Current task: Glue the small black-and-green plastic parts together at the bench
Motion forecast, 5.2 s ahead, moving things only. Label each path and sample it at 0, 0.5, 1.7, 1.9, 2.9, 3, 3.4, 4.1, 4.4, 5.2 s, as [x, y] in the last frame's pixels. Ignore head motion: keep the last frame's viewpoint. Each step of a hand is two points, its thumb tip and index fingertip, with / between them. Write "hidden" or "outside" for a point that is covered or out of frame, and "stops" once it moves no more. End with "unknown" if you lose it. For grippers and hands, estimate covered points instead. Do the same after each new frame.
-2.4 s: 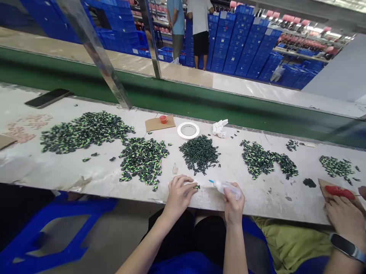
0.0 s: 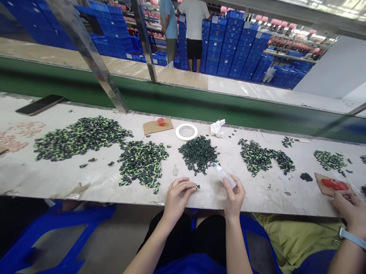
clear glue bottle with blue nozzle: [225, 176] [200, 180] stops
black-and-green plastic part: [197, 186] [174, 183] [201, 195] [201, 197] [209, 207] [209, 208] [208, 212] [211, 209] [212, 212] [213, 215]
small dark plastic piece: hidden hidden [206, 194] [204, 196] [210, 208] [211, 209] [209, 213] [213, 209] [216, 214] [217, 216]
left hand: [194, 186]/[195, 188] [172, 185]/[171, 185] [197, 197]/[201, 195] [198, 198]/[203, 197] [207, 210]/[209, 208] [205, 212]/[208, 209] [205, 214]/[208, 214] [208, 207]/[212, 208] [209, 209]/[213, 213] [215, 215]/[214, 217]
right hand: [224, 179]/[225, 176] [196, 189]/[207, 171] [209, 198]/[206, 193] [207, 200]/[204, 197] [212, 211]/[218, 197] [210, 213]/[217, 199] [209, 214]/[218, 209] [215, 209]/[219, 195] [219, 214]/[221, 194] [221, 214]/[215, 217]

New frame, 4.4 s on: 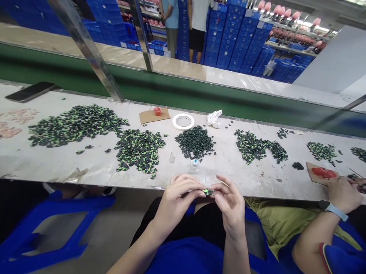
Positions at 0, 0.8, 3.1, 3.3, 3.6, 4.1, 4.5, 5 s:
clear glue bottle with blue nozzle: [194, 164] [194, 164] [197, 175] [202, 170] [221, 171] [221, 170] [211, 168] [203, 168]
black-and-green plastic part: hidden hidden hidden hidden [166, 163] [183, 171] stops
right hand: [214, 194]/[217, 177] [215, 193]/[210, 196] [185, 179]/[193, 167] [193, 178]/[199, 169] [219, 176]/[218, 169] [229, 170]/[221, 165] [212, 166]/[210, 171] [203, 165]/[204, 171]

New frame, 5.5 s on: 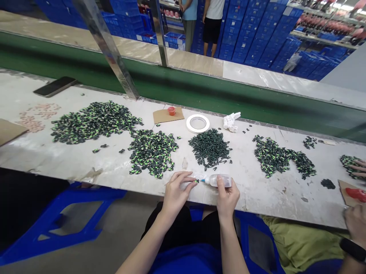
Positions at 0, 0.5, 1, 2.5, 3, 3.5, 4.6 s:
clear glue bottle with blue nozzle: [219, 180] [218, 181] [219, 180] [233, 175] stops
black-and-green plastic part: [197, 180] [197, 180] [197, 180] [197, 181] [200, 183] [206, 190] [210, 201]
small dark plastic piece: hidden hidden hidden [206, 182] [203, 183] [208, 190] [213, 201]
left hand: [193, 182]/[193, 175] [193, 182]/[193, 174] [193, 181]/[194, 174] [194, 181]/[198, 178] [195, 182]/[200, 182] [204, 192]/[208, 190] [208, 204]/[213, 203]
right hand: [219, 176]/[217, 182] [218, 176]/[217, 183] [219, 176]/[218, 183] [208, 182]/[204, 179] [204, 185]/[200, 183] [209, 193]/[211, 181] [212, 204]/[219, 194]

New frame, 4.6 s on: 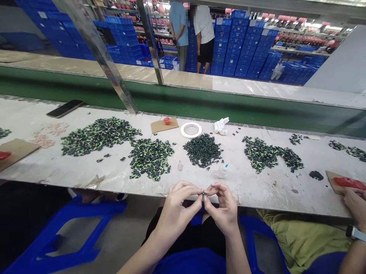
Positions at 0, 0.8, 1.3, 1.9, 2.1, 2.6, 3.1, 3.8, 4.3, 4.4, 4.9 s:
clear glue bottle with blue nozzle: [223, 170] [223, 170] [227, 173] [225, 180] [220, 178] [214, 176] [215, 176] [214, 176] [214, 177] [217, 177] [203, 171]
black-and-green plastic part: [202, 194] [232, 182] [248, 175] stops
black-and-green plastic part: hidden hidden [174, 165] [195, 177] [196, 177] [196, 177] [196, 178] [196, 178] [197, 177] [197, 178] [194, 178]
left hand: [200, 196]/[204, 195] [159, 169]/[172, 165] [173, 164]/[176, 167] [191, 178]/[195, 176] [193, 178]/[196, 173] [194, 177]/[194, 177] [194, 176]/[194, 177] [195, 177]/[194, 177] [195, 177]/[195, 177] [194, 177]/[195, 176] [190, 178]/[193, 179]
right hand: [204, 197]/[209, 186] [239, 174]/[241, 168] [222, 177]/[230, 174] [232, 178]/[229, 179] [224, 174]/[221, 180] [217, 173]/[216, 181] [218, 172]/[217, 181] [217, 172]/[215, 181] [218, 172]/[218, 183] [222, 173]/[220, 182] [196, 176]/[207, 170]

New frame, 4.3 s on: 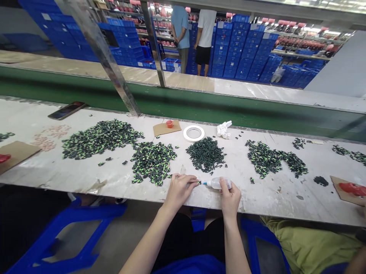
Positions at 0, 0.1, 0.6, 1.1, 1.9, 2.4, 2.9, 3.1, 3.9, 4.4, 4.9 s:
clear glue bottle with blue nozzle: [219, 183] [221, 184] [207, 177] [203, 177] stops
black-and-green plastic part: [200, 183] [199, 183] [197, 184] [184, 190] [211, 191] [215, 194] [217, 195] [218, 196] [215, 202] [213, 199] [227, 190]
small dark plastic piece: hidden hidden hidden hidden [220, 192] [215, 192] [217, 195] [219, 196] [216, 201] [215, 198] hidden
left hand: [197, 182]/[198, 182] [197, 182]/[197, 181] [193, 183]/[196, 184] [181, 191]/[181, 189] [207, 194]/[210, 191] [210, 195]/[213, 193] [214, 196]/[216, 194] [214, 198]/[219, 196] [213, 204]/[217, 204] [207, 200]/[211, 192] [168, 175]/[175, 176]
right hand: [222, 178]/[221, 189] [226, 179]/[223, 188] [200, 181]/[210, 175] [223, 168]/[224, 166] [223, 192]/[218, 191] [218, 192]/[213, 195] [222, 196]/[217, 200] [219, 201]/[215, 198] [216, 204]/[216, 209] [219, 198]/[219, 204] [213, 183]/[224, 168]

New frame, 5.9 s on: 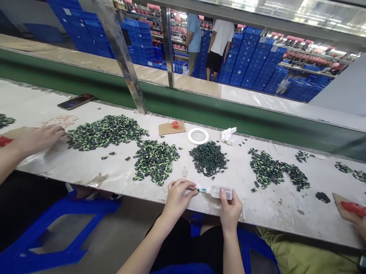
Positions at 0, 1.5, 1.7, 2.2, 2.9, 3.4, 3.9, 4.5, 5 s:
clear glue bottle with blue nozzle: [220, 193] [225, 194] [240, 184] [228, 177] stops
black-and-green plastic part: [197, 190] [197, 189] [198, 190] [199, 188] [197, 190] [199, 190] [202, 193] [204, 201] [201, 206]
small dark plastic piece: hidden hidden hidden hidden [205, 188] [201, 190] [203, 194] [206, 201] [203, 206]
left hand: [195, 192]/[196, 189] [195, 193]/[196, 188] [198, 185]/[199, 181] [199, 170]/[201, 172] [194, 190]/[198, 186] [195, 189]/[199, 190] [201, 195]/[200, 188] [201, 202]/[203, 189] [198, 206]/[200, 194]
right hand: [221, 189]/[220, 195] [228, 189]/[227, 197] [236, 185]/[240, 188] [223, 178]/[240, 174] [206, 188]/[204, 187] [203, 190]/[200, 191] [205, 195]/[206, 188] [208, 205]/[209, 195] [204, 209]/[205, 206]

